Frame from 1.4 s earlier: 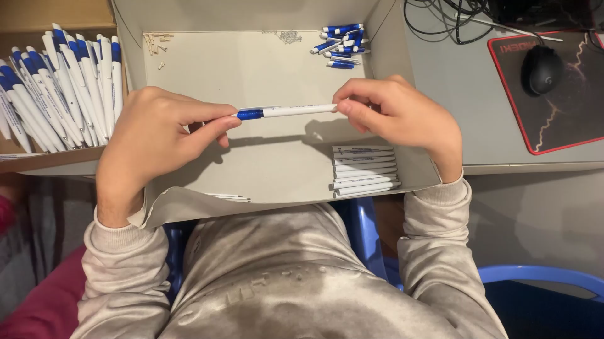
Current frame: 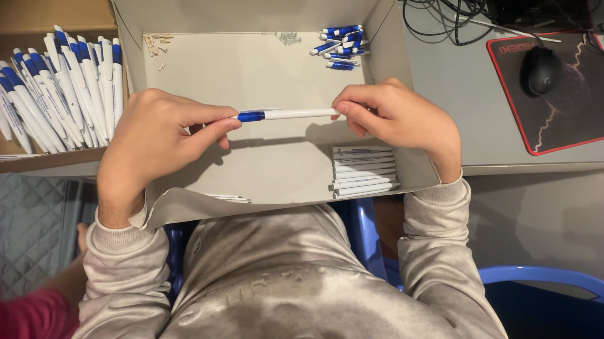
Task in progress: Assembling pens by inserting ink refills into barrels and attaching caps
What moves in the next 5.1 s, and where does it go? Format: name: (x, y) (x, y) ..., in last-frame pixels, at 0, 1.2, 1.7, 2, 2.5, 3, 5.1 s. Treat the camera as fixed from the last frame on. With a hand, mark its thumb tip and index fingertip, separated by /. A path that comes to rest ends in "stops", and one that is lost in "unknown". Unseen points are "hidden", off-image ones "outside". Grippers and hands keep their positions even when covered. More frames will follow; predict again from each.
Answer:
white pen barrel: (302, 113) (302, 114) (303, 114) (304, 114) (304, 114) (309, 104) (307, 129)
blue pen cap with white clip: (249, 116) (250, 116) (251, 117) (251, 116) (250, 117) (236, 102) (319, 14)
left hand: (232, 119)/(238, 123) (231, 119)/(238, 123) (232, 118)/(239, 125) (232, 119)/(239, 123) (230, 117)/(234, 134) (220, 107)/(224, 111) (144, 54)/(153, 45)
right hand: (343, 106)/(348, 125) (343, 111)/(343, 125) (340, 111)/(333, 118) (339, 117)/(334, 116) (339, 117)/(337, 115) (343, 111)/(338, 112) (344, 124)/(340, 132)

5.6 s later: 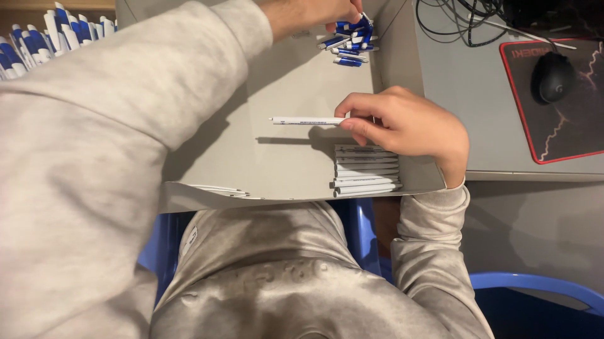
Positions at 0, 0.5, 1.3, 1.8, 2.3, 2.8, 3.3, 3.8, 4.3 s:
white pen barrel: (310, 121) (316, 98) (334, 113) (339, 109) (353, 103) (370, 98) (384, 95) (369, 106) (363, 109)
blue pen cap with white clip: (346, 18) (365, 33) (365, 33) (365, 33) (365, 33) (365, 33) hidden hidden hidden
thin white ink refill: hidden hidden hidden (297, 106) (285, 92) (305, 95) (296, 104) (216, 183) hidden
small metal spring: hidden hidden hidden hidden (316, 95) (344, 96) (356, 100) (341, 108) (337, 111)
right hand: (347, 122)/(341, 126) (347, 109)/(347, 115) (348, 122)/(330, 112) (353, 115)/(337, 110) (362, 112)/(356, 108) (353, 104)/(354, 103) (368, 100)/(362, 114) (362, 111)/(345, 117) (348, 115)/(344, 120)

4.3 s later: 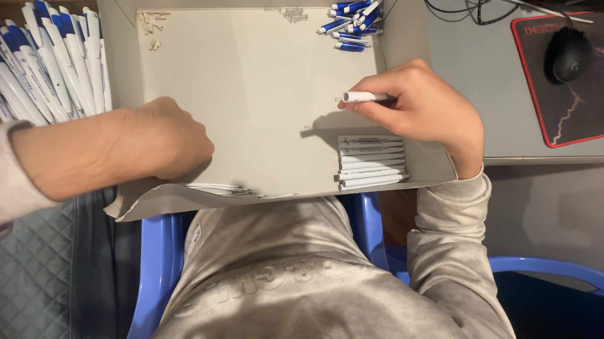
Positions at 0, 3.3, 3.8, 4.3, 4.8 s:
white pen barrel: (366, 97) (364, 168) hidden hidden hidden
white pen barrel: hidden hidden (242, 72) (308, 110) (311, 98)
blue pen cap with white clip: hidden hidden (134, 50) (244, 110) (259, 105)
right hand: (350, 104)/(346, 109) (359, 167)/(362, 161) (345, 131)/(327, 93) (346, 115)/(338, 112) (352, 95)/(343, 101)

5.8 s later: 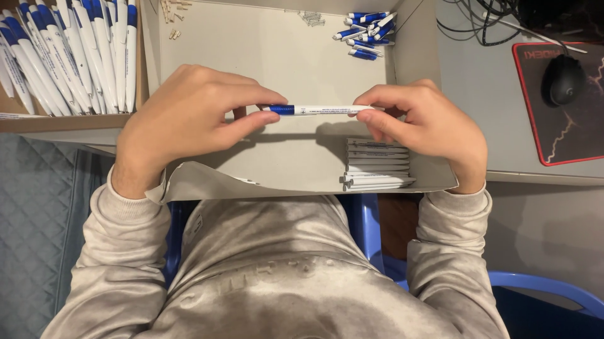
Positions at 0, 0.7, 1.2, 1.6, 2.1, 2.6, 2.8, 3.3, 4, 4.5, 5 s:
white pen barrel: (331, 110) (331, 113) (332, 110) (323, 108) (321, 109) (318, 116) (320, 114) stops
blue pen cap with white clip: (280, 110) (283, 111) (279, 109) (270, 105) (267, 104) (263, 114) (265, 113) stops
left hand: (274, 119)/(282, 107) (274, 117)/(280, 112) (271, 109)/(249, 132) (264, 105)/(249, 122) (257, 111)/(247, 113) (245, 117)/(251, 119) (247, 118)/(252, 120) (249, 113)/(253, 114) stops
right hand: (360, 116)/(357, 124) (365, 111)/(365, 132) (361, 121)/(360, 115) (370, 106)/(366, 123) (365, 112)/(366, 120) (364, 118)/(365, 124) (366, 116)/(368, 120) (372, 113)/(368, 125) (370, 113)/(370, 118) (374, 109)/(372, 124) (373, 112)/(368, 124)

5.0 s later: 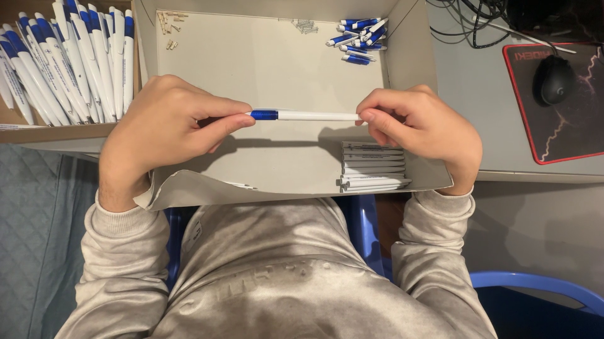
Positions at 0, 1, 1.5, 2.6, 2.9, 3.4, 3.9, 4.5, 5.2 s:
left hand: (246, 118)/(249, 123) (247, 119)/(247, 128) (247, 119)/(248, 127) (248, 118)/(246, 131) (247, 119)/(244, 132) (247, 119)/(247, 131) (247, 119)/(246, 131) (248, 120)/(247, 131) (245, 118)/(245, 137)
right hand: (367, 115)/(363, 127) (366, 115)/(361, 124) (363, 120)/(359, 121) (360, 125)/(360, 122) (364, 118)/(362, 130) (358, 129)/(362, 125) stops

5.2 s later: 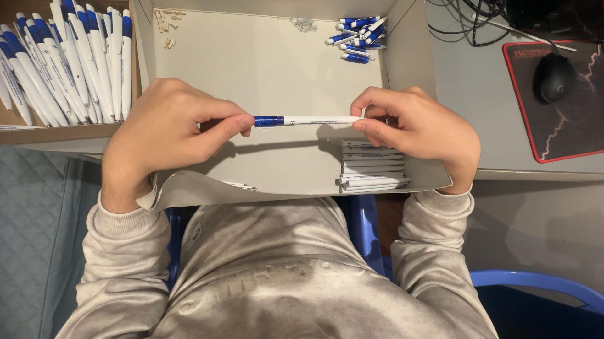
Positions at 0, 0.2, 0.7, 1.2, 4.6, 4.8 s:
white pen barrel: (322, 120) (322, 118) (321, 116) (322, 113) (341, 95) (346, 91)
left hand: (244, 117)/(243, 137) (250, 114)/(250, 121) (253, 117)/(256, 114) (249, 106)/(250, 119) unknown
right hand: (358, 125)/(358, 121) (358, 124)/(357, 123) (359, 122)/(358, 123) (360, 117)/(360, 118) (379, 111)/(381, 117) (382, 106)/(385, 114)

